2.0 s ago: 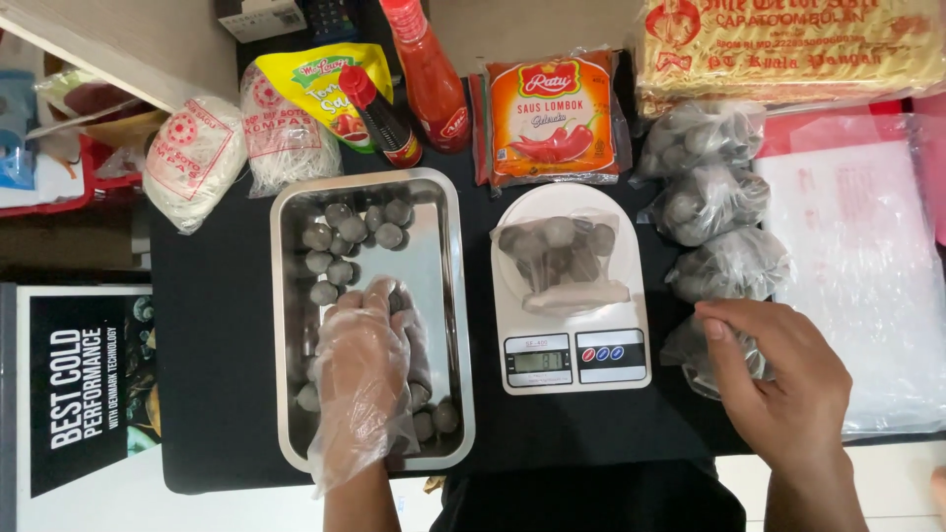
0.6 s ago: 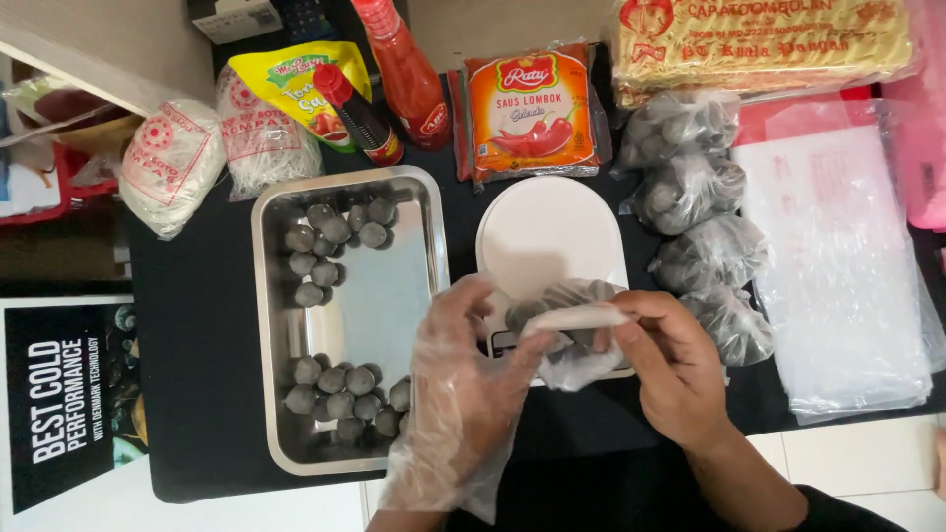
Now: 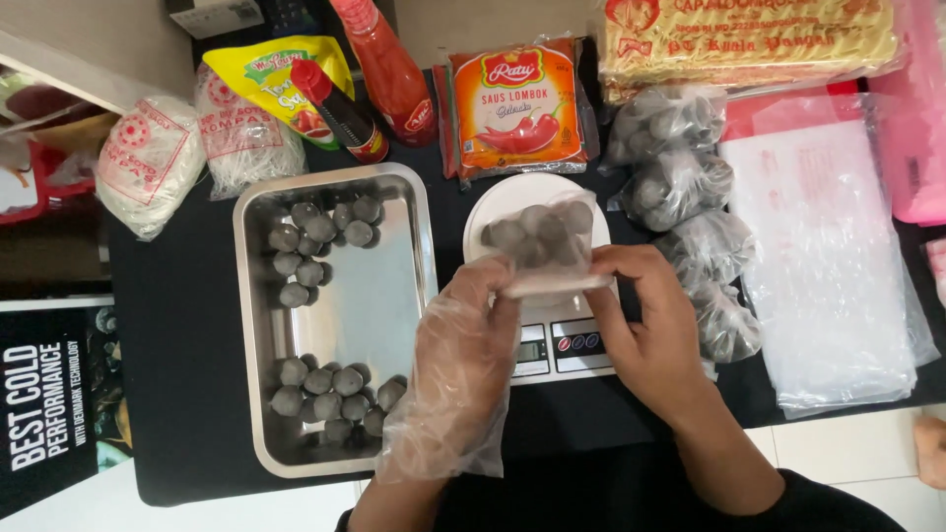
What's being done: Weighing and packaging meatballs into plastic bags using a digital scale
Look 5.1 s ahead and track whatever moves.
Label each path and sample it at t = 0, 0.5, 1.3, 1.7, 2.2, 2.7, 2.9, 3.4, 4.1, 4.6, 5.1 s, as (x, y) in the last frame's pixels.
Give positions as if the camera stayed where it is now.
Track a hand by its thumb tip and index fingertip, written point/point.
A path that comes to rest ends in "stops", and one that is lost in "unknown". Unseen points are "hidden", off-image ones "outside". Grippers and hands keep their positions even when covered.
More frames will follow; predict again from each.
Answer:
clear plastic bag of meatballs: (542, 248) (535, 249) (535, 249) (540, 260) (559, 321) (544, 294) (526, 261) (527, 268) (537, 363) (532, 370) (545, 361)
left hand: (511, 291)/(511, 277) (488, 346)/(458, 291) (506, 341)/(476, 288) (517, 320)/(514, 285) (514, 321)/(518, 316) (495, 330)/(503, 316) (501, 315)/(509, 298) (501, 320)/(506, 293) (508, 367)/(492, 354) (528, 381)/(490, 360) (540, 416)/(518, 357)
right hand: (599, 287)/(595, 270) (616, 338)/(637, 282) (619, 326)/(630, 286) (598, 323)/(599, 292) (621, 331)/(620, 315) (602, 324)/(619, 321) (587, 309)/(597, 300) (582, 315)/(594, 314) (538, 440)/(546, 441) (532, 439)/(537, 435) (597, 364)/(619, 364)

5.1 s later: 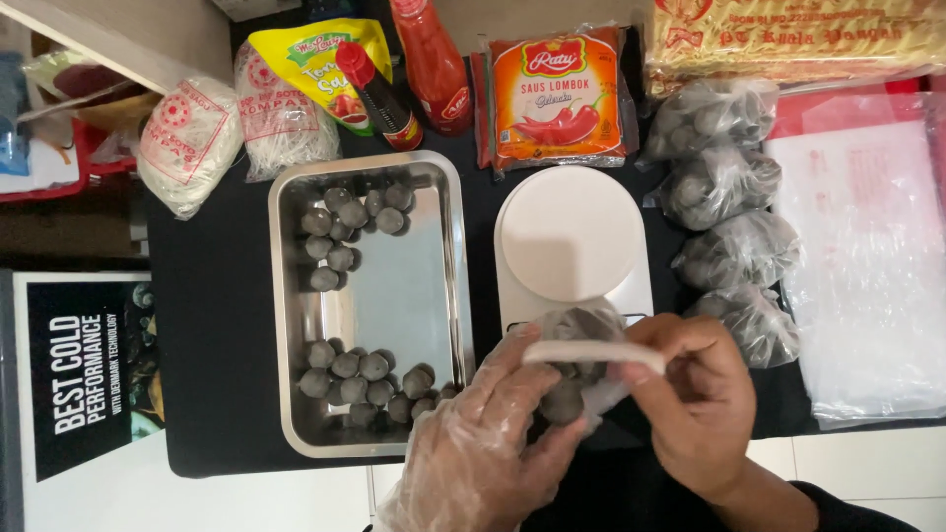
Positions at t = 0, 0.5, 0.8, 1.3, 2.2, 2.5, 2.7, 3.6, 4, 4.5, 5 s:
clear plastic bag of meatballs: (579, 359) (620, 328) (605, 328) (599, 349) (597, 347) (578, 336) (571, 341) (572, 324) (577, 307) (571, 331) (576, 405)
dark grey meatball: hidden (399, 315) (397, 291) stops
left hand: (570, 415)/(550, 354) (403, 319)/(387, 297) (492, 340)/(493, 306) (574, 365)/(543, 358) (554, 399)/(530, 294) (571, 374)/(622, 301) (547, 342)/(569, 292) (559, 340)/(565, 292) (565, 360)/(545, 290) (563, 362)/(573, 319) (573, 411)/(585, 374)
right hand: (630, 365)/(653, 365) (699, 333)/(717, 333) (690, 329)/(702, 330) (636, 348)/(664, 353) (678, 337)/(663, 329) (678, 308)/(650, 248) (690, 294)/(670, 235) (623, 301)/(597, 295) (591, 351)/(595, 256) (602, 361)/(584, 312) (642, 424)/(631, 408)

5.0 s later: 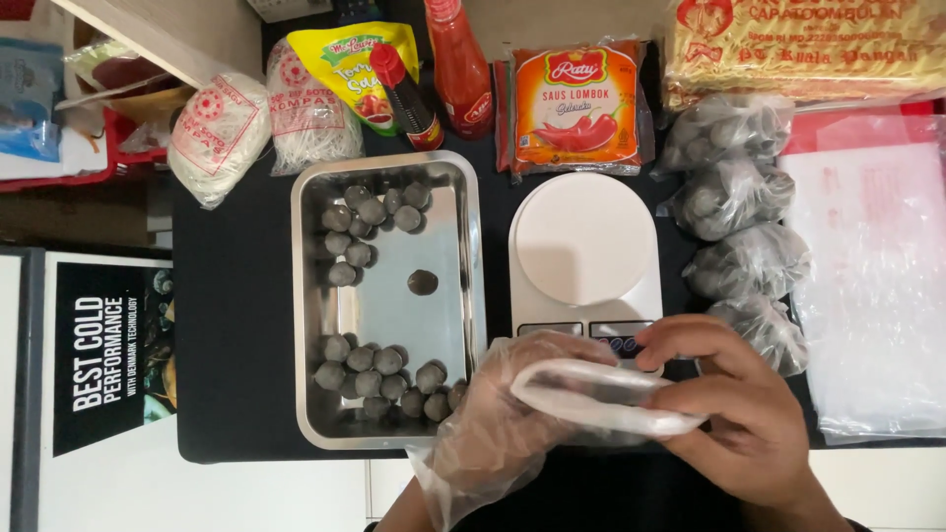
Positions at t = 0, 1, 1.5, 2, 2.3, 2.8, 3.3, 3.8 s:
clear plastic bag of meatballs: (594, 396) (616, 400) (629, 407) (646, 426) (641, 417) (655, 408) (655, 383) (676, 397)
left hand: (590, 403)/(602, 370) (562, 430)/(577, 404) (567, 428)/(561, 433) (588, 471)/(592, 472) (575, 502)/(592, 493) (622, 502)/(626, 490) (649, 489)/(655, 441) (646, 496)/(626, 473)
right hand: (656, 421)/(646, 405) (697, 429)/(700, 430) (704, 452)/(692, 438) (707, 440)/(719, 431) (709, 440)/(727, 429) (723, 420)/(741, 417) (715, 399)/(730, 398) (736, 420)/(765, 416)

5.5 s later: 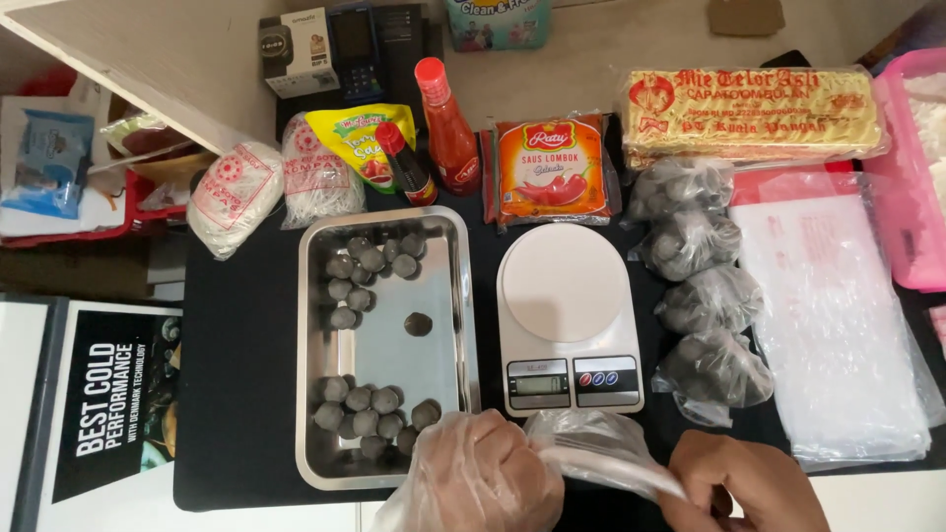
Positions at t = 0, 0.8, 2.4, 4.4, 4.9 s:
clear plastic bag of meatballs: (594, 451) (591, 441) (626, 448) (608, 456) (621, 453)
left hand: (496, 467)/(503, 485) (539, 485)/(521, 490) (577, 491)/(579, 509) unknown
right hand: (668, 486)/(708, 519) (655, 434)/(673, 472) (712, 492)/(677, 444) (725, 512)/(716, 501) (694, 482)/(661, 450)

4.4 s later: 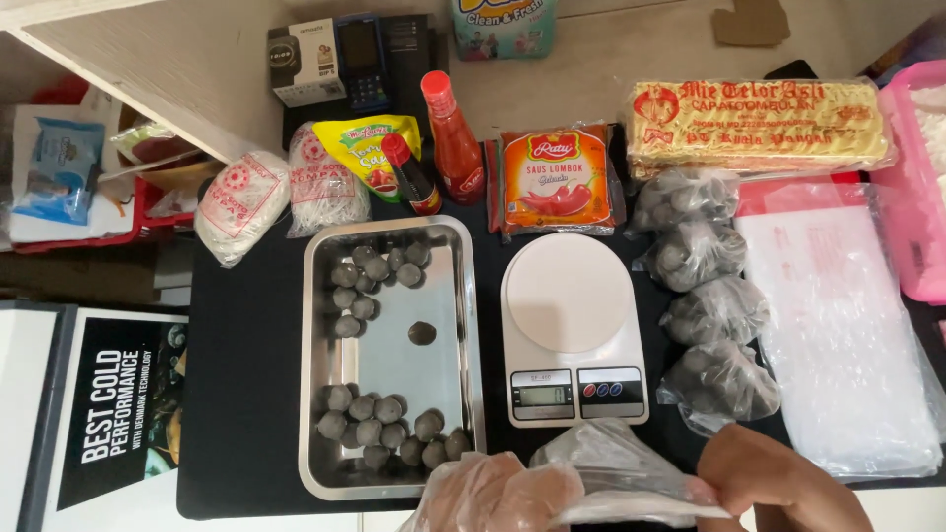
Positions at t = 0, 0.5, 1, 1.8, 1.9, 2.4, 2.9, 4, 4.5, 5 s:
clear plastic bag of meatballs: (613, 473) (626, 470) (612, 458) (619, 468) (635, 468) (615, 443) (602, 440) (636, 471) (608, 490) (631, 475)
right hand: outside/(723, 521) (701, 501)/(667, 468) outside/(696, 498) outside outside (733, 405)/(740, 351) (676, 384)/(671, 391) (654, 440)/(666, 418) outside/(676, 492) outside

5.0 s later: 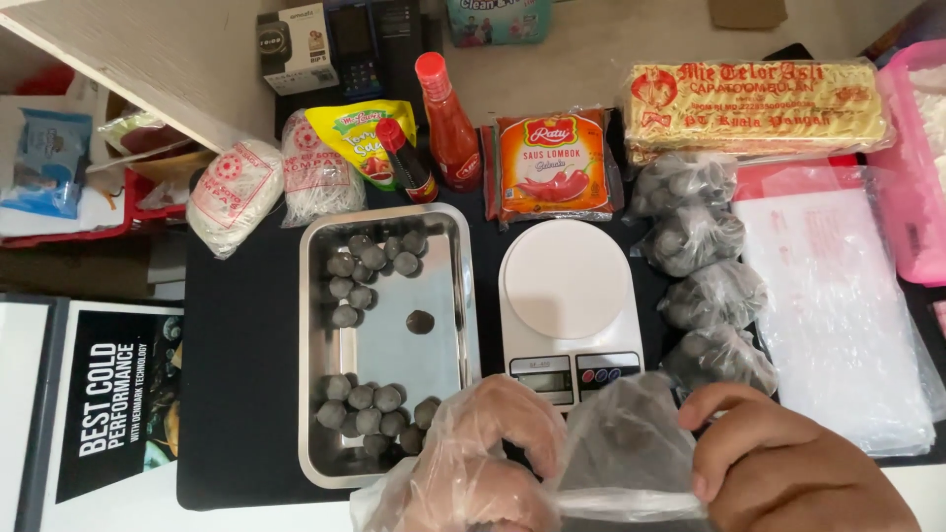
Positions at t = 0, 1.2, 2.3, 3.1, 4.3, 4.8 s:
clear plastic bag of meatballs: (628, 451) (618, 435) (542, 465) (523, 467) (550, 413) (566, 406)
left hand: (561, 521)/outside (602, 445)/(640, 429) (574, 356)/(560, 358) (558, 334)/(554, 293) (568, 406)/(580, 402) (533, 359)/(469, 258)

